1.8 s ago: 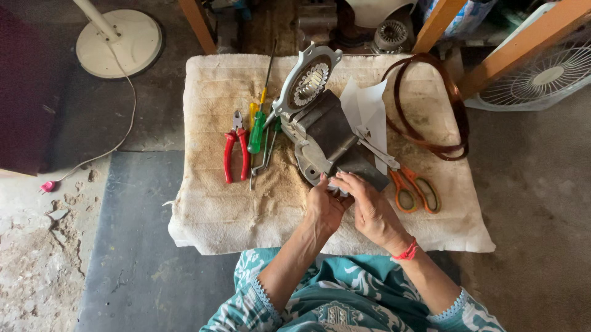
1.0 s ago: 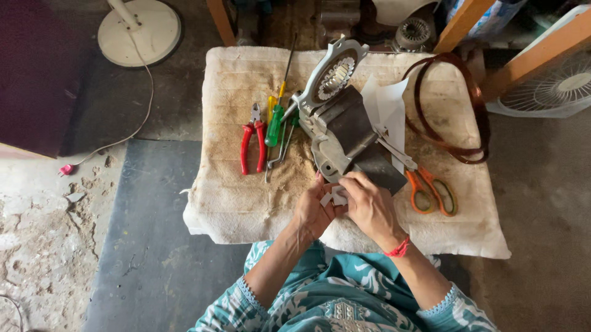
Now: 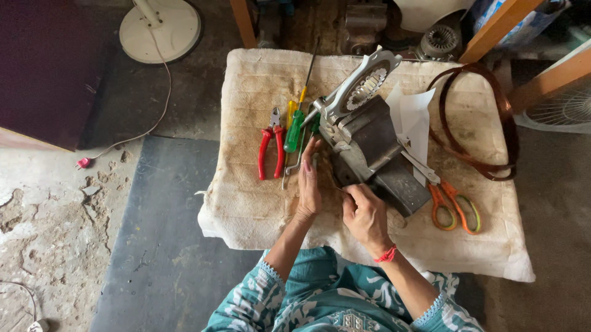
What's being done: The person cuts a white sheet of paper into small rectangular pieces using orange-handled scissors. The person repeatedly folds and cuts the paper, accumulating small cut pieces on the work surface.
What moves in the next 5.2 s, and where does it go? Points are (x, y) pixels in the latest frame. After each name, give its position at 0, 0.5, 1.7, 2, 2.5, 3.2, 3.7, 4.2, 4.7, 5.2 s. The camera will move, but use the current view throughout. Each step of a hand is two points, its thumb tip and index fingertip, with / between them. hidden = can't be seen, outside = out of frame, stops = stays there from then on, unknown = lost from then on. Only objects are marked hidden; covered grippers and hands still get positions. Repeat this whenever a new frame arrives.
long white paper sheet: (416, 122) (416, 122) (416, 122) (416, 122) (416, 122) (404, 121) (452, 84) (482, 77) (436, 121) (447, 107)
bunch of small white paper pieces: (315, 175) (322, 160) stops
small white paper rectangle: (340, 189) (352, 188) (346, 199) (349, 198) (359, 184) (346, 187) (347, 187) hidden hidden hidden
left hand: (307, 166)/(310, 138) (303, 169)/(299, 139) (308, 171)/(307, 166) (322, 162)/(317, 147) (355, 182)/(351, 183) (342, 188)/(342, 185) (341, 190)/(340, 188) (395, 160)/(395, 163) (393, 162)/(396, 157) (391, 170)/(398, 166)
right hand: (347, 194)/(344, 189) (357, 193)/(358, 191) (350, 204)/(351, 203) (351, 201)/(353, 200) (415, 154)/(414, 150) (408, 147)/(420, 146) (444, 109)/(449, 113) (464, 111)/(470, 118) (419, 158)/(420, 159) (419, 159)/(421, 161)

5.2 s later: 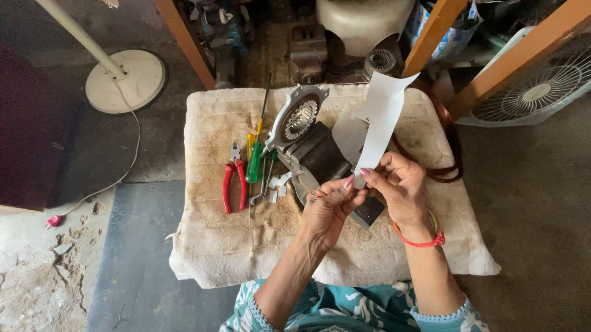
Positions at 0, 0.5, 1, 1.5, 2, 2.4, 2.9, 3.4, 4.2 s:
long white paper sheet: (380, 122) (361, 143) (362, 141) (358, 128) (354, 142) (357, 141) (351, 142) (359, 144) (367, 148)
left hand: (346, 184)/(352, 180) (352, 189)/(354, 184) (351, 190)/(354, 181) (353, 192)/(352, 189) (350, 187)/(349, 182) (352, 171)/(354, 175) (359, 174)/(354, 180) (360, 178)/(364, 173) (364, 181)/(366, 179)
right hand: (365, 171)/(367, 173) (361, 176)/(366, 173) (360, 176)/(365, 174) (360, 181)/(366, 179) (356, 193)/(361, 181) (361, 194)/(362, 187) (366, 193)/(367, 183) (372, 184)/(376, 175) (378, 188)/(382, 172)

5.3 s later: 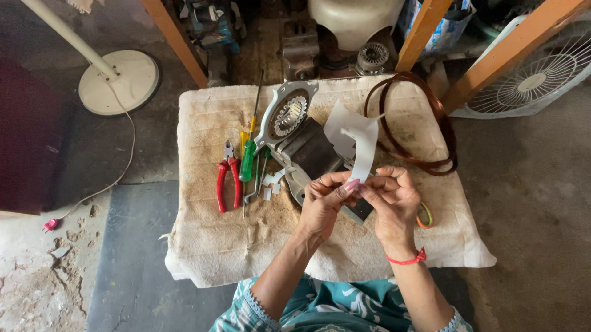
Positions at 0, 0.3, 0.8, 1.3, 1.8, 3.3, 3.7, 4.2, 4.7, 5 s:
long white paper sheet: (365, 143) (351, 130) (349, 137) (356, 144) (362, 179) (335, 122) (338, 122) (342, 123) (343, 127) (337, 123)
small white paper rectangle: hidden (354, 212) (368, 207) (401, 173) hidden (355, 167) (357, 172) hidden hidden hidden
left hand: (350, 184)/(355, 177) (356, 160)/(358, 153) (351, 157)/(350, 149) (354, 168)/(354, 162) (341, 176)/(333, 152) (347, 171)/(341, 164) (349, 170)/(341, 164) (350, 171)/(344, 165) (345, 169)/(348, 169) (349, 168)/(353, 165)
right hand: (364, 187)/(379, 172) (360, 210)/(366, 194) (374, 207)/(372, 202) (409, 174)/(406, 172) (369, 171)/(368, 168) (358, 176)/(361, 174) (359, 177)/(362, 172) (361, 174)/(361, 175) (365, 178)/(366, 178) (366, 172)/(369, 171)

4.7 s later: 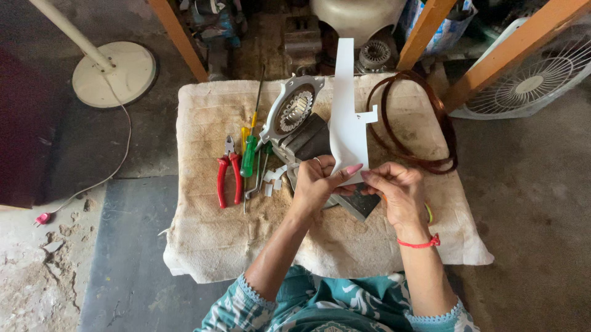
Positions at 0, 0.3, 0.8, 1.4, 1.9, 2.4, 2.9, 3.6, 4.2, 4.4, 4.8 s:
orange-handled scissors: (404, 196) (404, 196) (404, 196) (404, 196) (404, 196) (404, 196) (388, 195) (390, 219) (405, 206) (398, 216) (373, 217)
long white paper sheet: (346, 125) (341, 121) (343, 121) (342, 121) (340, 120) (337, 121) (331, 110) (333, 110) (380, 134) (375, 130) (350, 122)
left hand: (348, 167)/(350, 167) (352, 166)/(355, 163) (352, 166)/(354, 164) (355, 164)/(356, 167) (354, 163)/(355, 166) (355, 161)/(356, 166) (347, 151)/(348, 155) (351, 152)/(352, 156) (342, 178)/(343, 171) (346, 174)/(344, 165) (357, 169)/(360, 171)
right hand: (367, 176)/(368, 177) (368, 171)/(370, 170) (365, 172)/(368, 172) (364, 171)/(365, 171) (363, 170)/(364, 170) (372, 167)/(371, 169) (399, 225)/(401, 203) (383, 257)/(397, 223) (393, 243)/(409, 214) (387, 252)/(400, 222) (371, 251)/(371, 229)

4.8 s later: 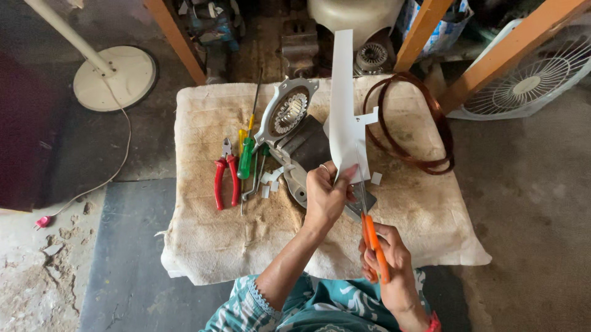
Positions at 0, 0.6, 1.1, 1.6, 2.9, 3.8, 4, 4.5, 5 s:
orange-handled scissors: (367, 218) (363, 209) (364, 210) (363, 210) (361, 206) (362, 204) (361, 204) (358, 208) (362, 215)
long white paper sheet: (345, 123) (339, 123) (344, 119) (336, 120) (345, 137) (345, 143) (347, 143) (341, 149) (351, 156)
left hand: (353, 170)/(357, 172) (348, 167)/(350, 173) (346, 168)/(351, 166) (347, 164)/(351, 167) (343, 169)/(343, 166) (346, 173)/(347, 174) (347, 176)/(348, 175) (341, 144)/(328, 166) (348, 144)/(337, 162)
right hand: (368, 252)/(368, 229) (366, 240)/(365, 222) (365, 240)/(364, 224) (366, 243)/(370, 228) (361, 237)/(363, 230) (359, 232)/(360, 223) (359, 231)/(359, 225) (354, 235)/(361, 244) (357, 235)/(354, 235)

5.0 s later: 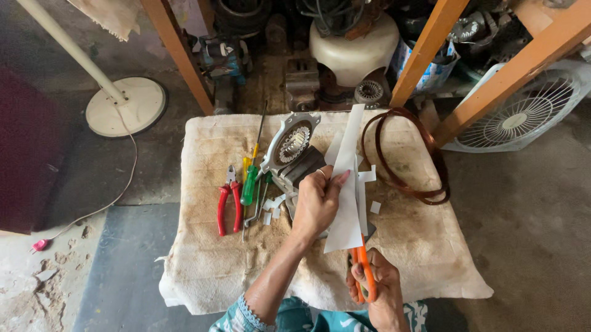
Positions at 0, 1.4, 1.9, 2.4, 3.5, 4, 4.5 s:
orange-handled scissors: (359, 242) (363, 224) (399, 204) (393, 209) (371, 201) (368, 215) (368, 215)
long white paper sheet: (348, 184) (351, 188) (353, 146) (353, 153) stops
narrow white paper strip with tab: hidden (367, 186) (373, 232) (373, 232) (373, 232) (373, 232) (368, 248)
left hand: (344, 174)/(335, 190) (349, 178)/(338, 195) (349, 129)/(340, 118) (392, 280)/(391, 249) (381, 278)/(382, 252) (364, 274)/(366, 268) (350, 264)/(353, 256)
right hand: (355, 262)/(352, 263) (364, 255)/(365, 259) (399, 231)/(395, 238) (395, 233)/(399, 239) (379, 203)/(376, 203) (376, 198)/(376, 205) (372, 206)/(376, 204)

